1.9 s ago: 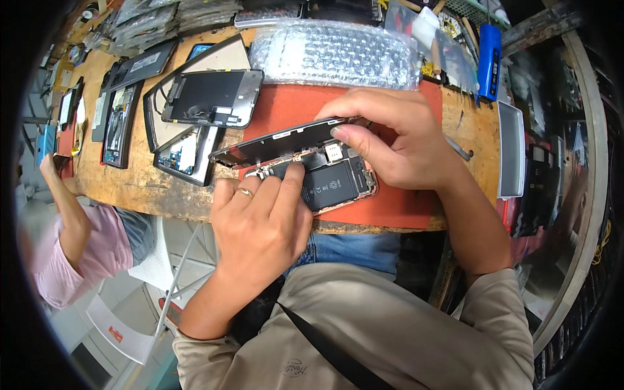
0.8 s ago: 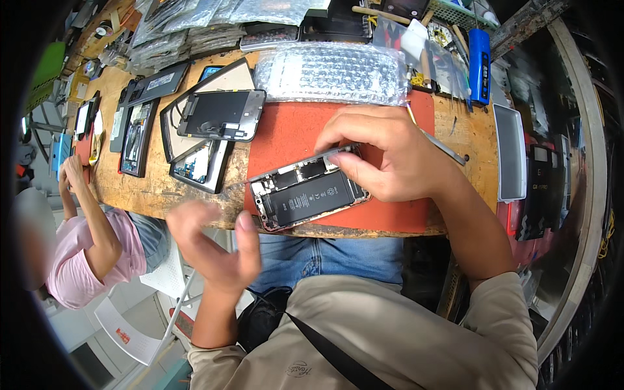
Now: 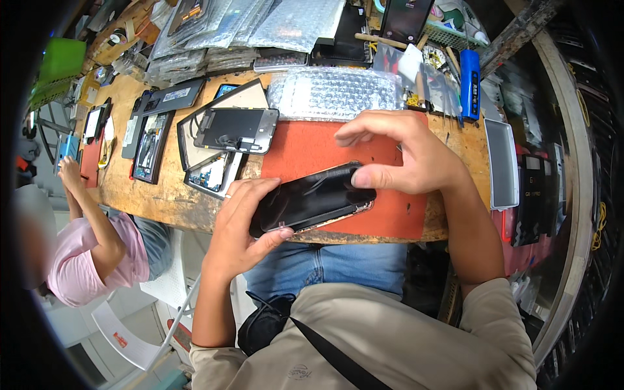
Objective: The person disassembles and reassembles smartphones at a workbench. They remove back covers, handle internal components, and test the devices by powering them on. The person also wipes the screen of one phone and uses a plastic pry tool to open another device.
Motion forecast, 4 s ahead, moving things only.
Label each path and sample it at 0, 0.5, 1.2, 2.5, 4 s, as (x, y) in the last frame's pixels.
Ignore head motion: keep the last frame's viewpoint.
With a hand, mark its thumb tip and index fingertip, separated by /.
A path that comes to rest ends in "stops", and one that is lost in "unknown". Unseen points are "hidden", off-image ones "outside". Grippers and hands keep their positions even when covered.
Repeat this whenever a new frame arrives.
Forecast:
black phone with loose screen: (312, 201) (307, 193) (305, 196) (307, 188) (302, 206)
left hand: (284, 221)/(277, 182) (264, 182)/(269, 174) (270, 184)/(273, 175) (266, 183)/(269, 168) (308, 221)/(302, 173)
right hand: (355, 188)/(341, 138) (334, 221)/(339, 208) (331, 221)/(339, 208) (324, 237)/(321, 229) (283, 213)/(257, 185)

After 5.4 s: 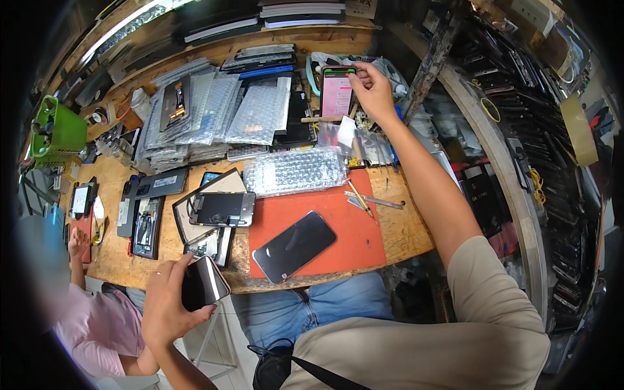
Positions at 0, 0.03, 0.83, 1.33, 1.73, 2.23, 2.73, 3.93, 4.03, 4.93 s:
white Samsung phone: (203, 283) (204, 282) (260, 243) (272, 157) (277, 168) (290, 170) (294, 173) (308, 196) (309, 196) (301, 195)
left hand: (206, 310)/(187, 257) (206, 311)/(190, 260) (269, 273)/(238, 204) (267, 137)/(256, 136) (242, 159)/(247, 154) (260, 164)/(259, 155) (251, 168)/(255, 161) (278, 179)/(272, 142) (300, 186)/(303, 138) (259, 207)/(262, 193)
right hand: (352, 75)/(353, 65) (352, 74)/(353, 66) (373, 63)/(370, 58) (312, 170)/(285, 161) (320, 188)/(303, 172) (316, 189)/(322, 175) (314, 191)/(319, 183) (319, 209)/(321, 199) stops

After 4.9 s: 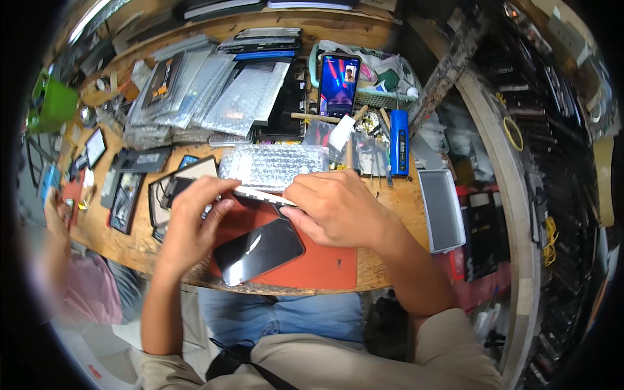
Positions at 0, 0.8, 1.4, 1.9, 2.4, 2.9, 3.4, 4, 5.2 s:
white Samsung phone: (271, 198) (270, 199) (275, 200) (271, 194) (272, 198) (285, 191) (280, 182) (278, 204) (269, 220)
left hand: (227, 203)/(233, 188) (235, 201)/(232, 194) (246, 201)/(239, 195) (252, 207)/(248, 187) (253, 201)/(252, 195) (278, 194)/(274, 191) (258, 186)/(254, 182) (271, 217)/(266, 212) (262, 218)/(259, 212)
right hand: (288, 214)/(297, 205) (286, 210)/(292, 202) (294, 208)/(301, 200) (293, 206)/(304, 201) (282, 206)/(292, 203) (300, 198)/(307, 191) (305, 184)/(310, 174) (286, 221)/(290, 219) (269, 225)/(279, 217)

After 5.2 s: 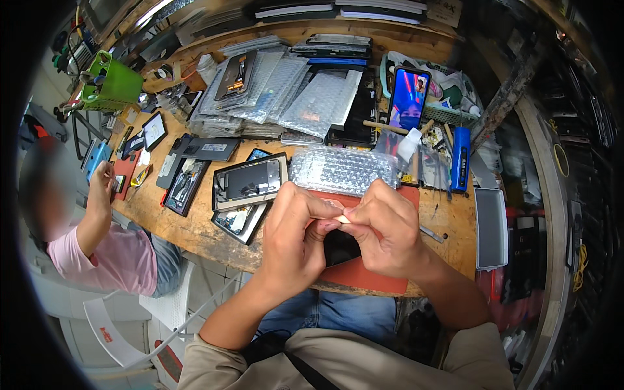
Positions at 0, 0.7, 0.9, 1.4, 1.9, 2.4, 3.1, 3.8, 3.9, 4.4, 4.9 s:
white Samsung phone: (341, 218) (315, 188) (334, 188) (340, 198) (361, 196) (348, 202) (358, 204) (363, 198) (358, 201) (344, 186) (353, 182)
left hand: (333, 216)/(333, 210) (270, 168)/(271, 158) (288, 181)/(289, 171) (320, 200)/(319, 197) (344, 198)/(344, 193) (329, 204)/(332, 195) (341, 206)/(340, 201) (353, 199)/(349, 199) (352, 200)/(352, 193) (330, 189)/(331, 170) (333, 196)/(348, 190)
right hand: (339, 224)/(351, 217) (341, 199)/(351, 182) (356, 196)/(360, 185) (359, 204)/(360, 199) (367, 201)/(374, 195) (363, 207)/(371, 202) (379, 211)/(384, 202) (378, 210)/(387, 201) (377, 214)/(382, 201) (363, 200)/(373, 189) (356, 199)/(365, 181)

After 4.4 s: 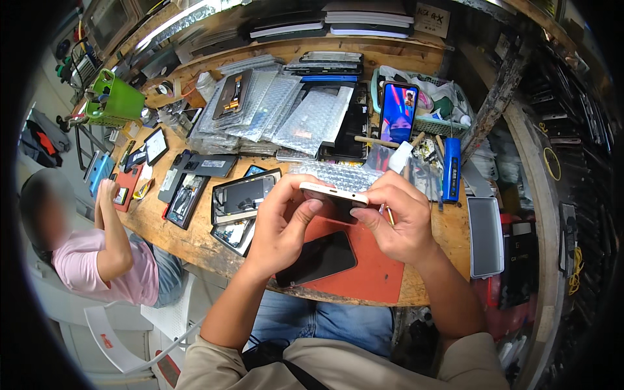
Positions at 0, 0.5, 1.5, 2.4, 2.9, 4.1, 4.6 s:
white Samsung phone: (333, 200) (341, 196) (391, 180) (399, 174) (409, 173) (412, 174) (419, 175)
left hand: (321, 203)/(321, 184) (322, 209)/(334, 203) (377, 227)/(400, 234) (392, 226)/(404, 235) (360, 218)/(390, 220) (419, 238)/(397, 213) (374, 224)/(382, 231)
right hand: (352, 213)/(361, 202) (345, 211)/(352, 195) (425, 159)/(371, 141) (436, 160)/(376, 147) (447, 158)/(388, 141) (450, 160)/(394, 139) (458, 161)/(398, 139)

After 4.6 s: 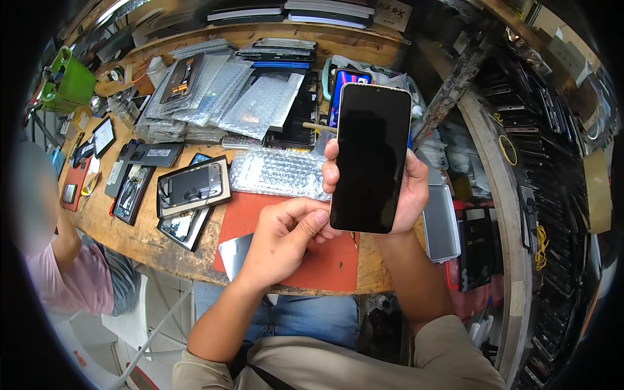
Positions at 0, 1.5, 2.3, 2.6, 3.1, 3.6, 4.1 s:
white Samsung phone: (371, 159) (293, 221) (279, 224) (300, 196) (285, 202) (283, 211) (280, 204)
left hand: (324, 211)/(333, 218) (239, 175)/(231, 186) (272, 192)/(245, 181) (335, 248)/(276, 132) (316, 231)/(254, 140) (282, 170)/(264, 152) (266, 123)/(264, 135)
right hand: (410, 146)/(348, 123) (340, 211)/(265, 191) (298, 224)/(244, 201) (316, 184)/(270, 154) (296, 193)/(259, 158) (299, 196)/(258, 163) (314, 176)/(257, 180)

